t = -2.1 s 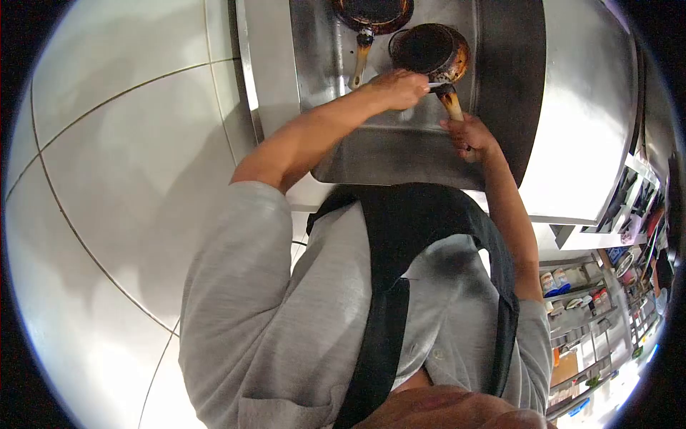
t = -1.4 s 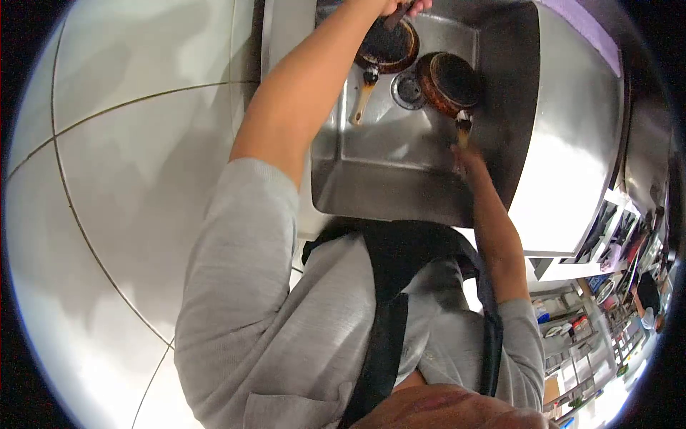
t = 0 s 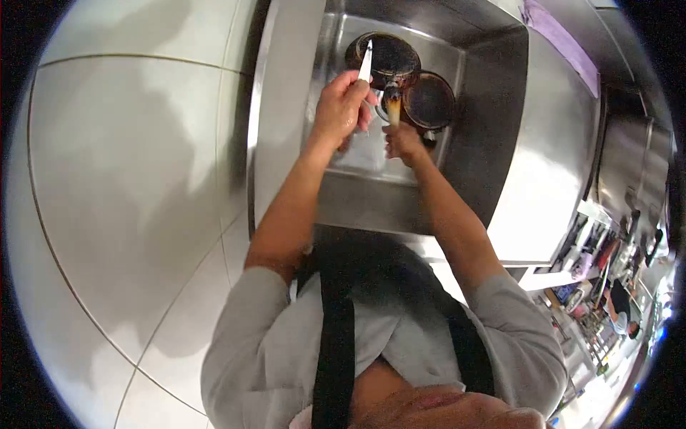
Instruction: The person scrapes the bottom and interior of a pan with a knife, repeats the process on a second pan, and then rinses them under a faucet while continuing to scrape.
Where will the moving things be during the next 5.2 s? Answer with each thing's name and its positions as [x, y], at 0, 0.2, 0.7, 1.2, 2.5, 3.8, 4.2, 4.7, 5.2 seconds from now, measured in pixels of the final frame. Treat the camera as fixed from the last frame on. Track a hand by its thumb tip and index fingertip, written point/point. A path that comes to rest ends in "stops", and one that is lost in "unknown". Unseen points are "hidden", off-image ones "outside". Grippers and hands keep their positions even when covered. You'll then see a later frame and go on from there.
burnt frying pan with wooden handle: [385, 61] [405, 93] [412, 92] [418, 90] [402, 89] [399, 85] [395, 79] [405, 105] [395, 102]
small knife with dark handle: [363, 75] [389, 106] [410, 120] [423, 116] [410, 116] [413, 116] [398, 110] [412, 137] [411, 134]
left hand: [367, 82]/[371, 83] [388, 112]/[383, 116] [405, 126]/[402, 124] [413, 123]/[411, 119] [404, 121]/[400, 118] [406, 116]/[409, 109] [395, 111]/[398, 105] [400, 143]/[406, 135] [402, 139]/[406, 133]
right hand: [384, 125]/[385, 130] [427, 149]/[426, 163] [433, 146]/[430, 169] [433, 145]/[430, 165] [428, 138]/[423, 154] [428, 136]/[422, 153] [412, 136]/[410, 143] [419, 171]/[423, 171] [419, 173]/[422, 169]

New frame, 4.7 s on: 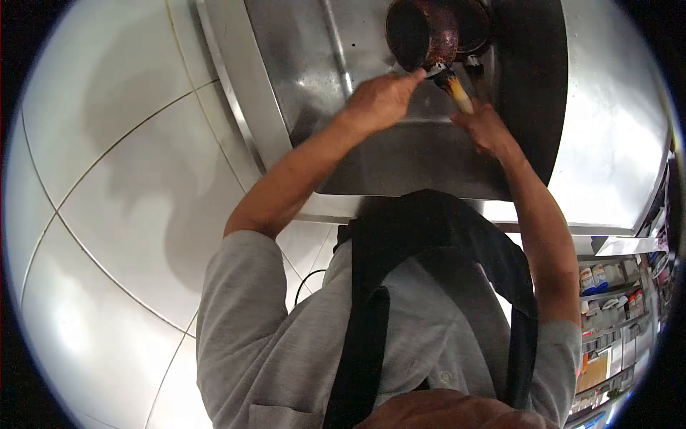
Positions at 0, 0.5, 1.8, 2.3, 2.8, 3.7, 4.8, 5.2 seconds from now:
burnt frying pan with wooden handle: [421, 33] [413, 32] [407, 27] [407, 23] [407, 24] [423, 15] [418, 15] [415, 11]
small knife with dark handle: [428, 74] [425, 71] [419, 66] [412, 56] [400, 71] [427, 43] [426, 49] [421, 37]
left hand: [412, 86]/[420, 72] [412, 80]/[421, 70] [407, 77]/[411, 69] [397, 63]/[401, 59] [391, 78]/[390, 78] [408, 58]/[415, 52] [419, 59]/[414, 59] [410, 45]/[412, 41]
right hand: [451, 114]/[461, 111] [458, 114]/[464, 107] [450, 105]/[460, 97] [452, 103]/[462, 96] [450, 102]/[462, 103] [443, 95]/[455, 101] [465, 66]/[458, 101] [459, 64]/[459, 99]

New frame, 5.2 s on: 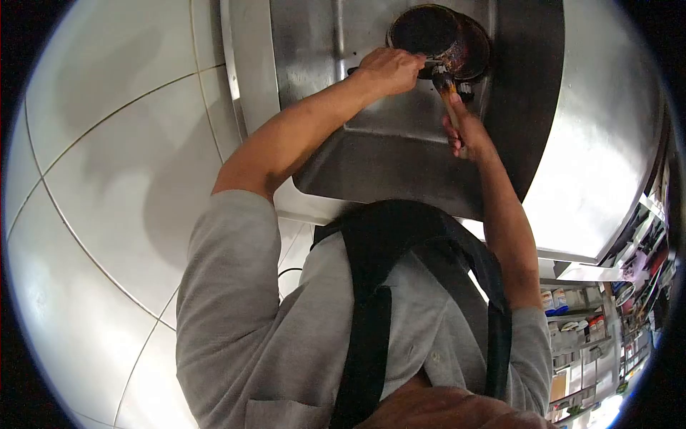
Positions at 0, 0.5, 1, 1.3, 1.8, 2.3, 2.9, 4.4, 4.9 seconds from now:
burnt frying pan with wooden handle: [426, 36] [423, 35] [424, 35] [423, 36] [416, 39] [415, 41] [399, 35] [379, 39] [375, 47]
small knife with dark handle: [426, 61] [436, 70] [440, 66] [439, 67] [420, 72] [430, 84] [408, 68] [383, 77] [384, 72]
left hand: [413, 67]/[416, 63] [420, 77]/[422, 74] [417, 71]/[415, 70] [417, 69]/[417, 69] [409, 79]/[407, 77] [421, 91]/[419, 90] [404, 77]/[399, 79] [380, 88]/[376, 87] [377, 85]/[374, 82]
right hand: [455, 92]/[448, 123] [450, 93]/[448, 124] [449, 93]/[449, 126] [453, 92]/[451, 125] [451, 92]/[445, 121] [453, 90]/[442, 117] [443, 96]/[441, 125] [411, 97]/[409, 124] [402, 104]/[407, 127]

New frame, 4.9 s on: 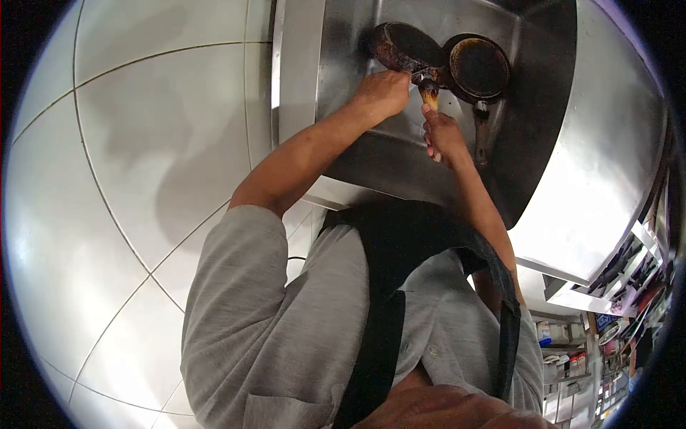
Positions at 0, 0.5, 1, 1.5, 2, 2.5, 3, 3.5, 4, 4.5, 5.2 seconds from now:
burnt frying pan with wooden handle: [408, 51] [402, 55] [407, 50] [405, 54] [405, 54] [407, 57] [423, 56] [418, 50] [411, 54] [406, 56] [404, 65]
small knife with dark handle: [412, 75] [404, 75] [413, 83] [393, 65] [402, 79] [409, 80] [421, 74] [410, 91] [424, 90] [422, 89] [416, 96]
left hand: [404, 86]/[401, 84] [397, 85]/[394, 83] [405, 93]/[402, 92] [388, 78]/[385, 79] [391, 83]/[388, 83] [400, 88]/[399, 86] [418, 83]/[411, 81] [406, 99]/[400, 100] [421, 92]/[413, 96] [424, 91]/[416, 94] [413, 97]/[406, 102]
right hand: [425, 105]/[426, 128] [424, 106]/[425, 129] [425, 101]/[425, 124] [424, 106]/[426, 129] [422, 106]/[428, 126] [426, 109]/[434, 126] [441, 114]/[445, 126] [447, 102]/[443, 127] [455, 109]/[448, 135] [449, 107]/[441, 133] [449, 113]/[445, 138]

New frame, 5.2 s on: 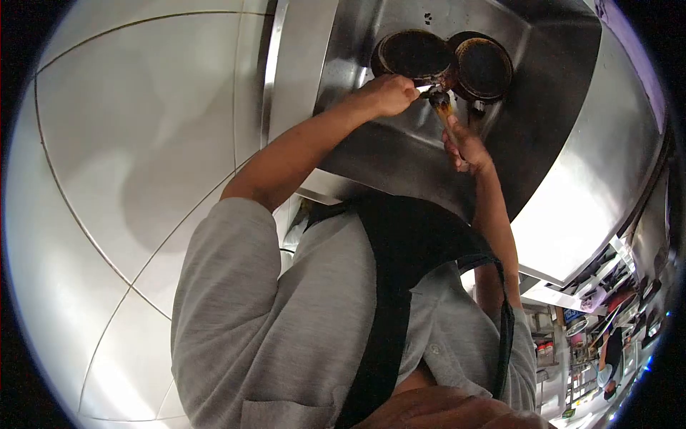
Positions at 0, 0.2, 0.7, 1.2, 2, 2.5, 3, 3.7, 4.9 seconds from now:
burnt frying pan with wooden handle: [414, 58] [413, 60] [412, 57] [410, 55] [411, 56] [412, 53] [423, 46] [415, 47] [427, 43]
small knife with dark handle: [419, 90] [426, 96] [431, 90] [426, 91] [410, 97] [421, 98] [431, 86] [432, 82] [434, 87]
left hand: [417, 91]/[407, 95] [425, 99]/[415, 102] [429, 91]/[421, 94] [425, 94]/[416, 98] [406, 99]/[401, 99] [420, 101]/[413, 110] [428, 87]/[419, 97] [427, 87]/[420, 94] [428, 92]/[420, 102]

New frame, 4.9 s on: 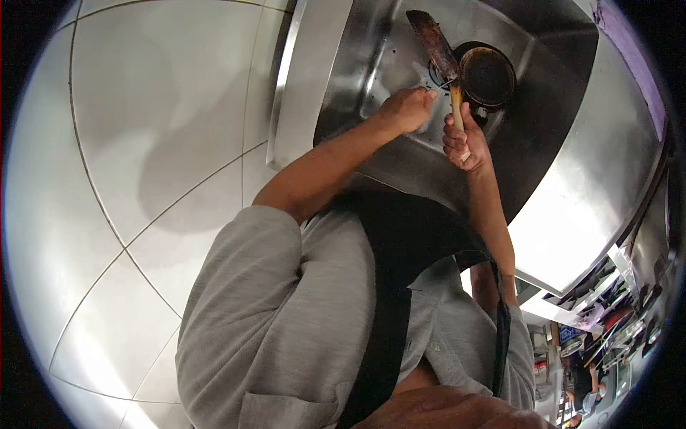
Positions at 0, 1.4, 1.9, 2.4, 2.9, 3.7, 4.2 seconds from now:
burnt frying pan with wooden handle: [433, 46] [442, 42] [416, 61] [417, 60] [415, 59] [416, 57] [419, 66]
small knife with dark handle: [438, 89] [441, 78] [416, 87] [423, 98] [425, 93] [421, 83] [426, 96]
left hand: [433, 93]/[425, 103] [436, 82]/[424, 91] [413, 85]/[401, 95] [422, 96]/[413, 108] [419, 95]/[414, 102] [414, 85]/[407, 94] [421, 96]/[413, 102]
right hand: [469, 106]/[451, 121] [470, 105]/[448, 118] [449, 115]/[443, 138] [448, 114]/[441, 139] [446, 111]/[439, 135] [444, 109]/[440, 134] [449, 115]/[448, 138]

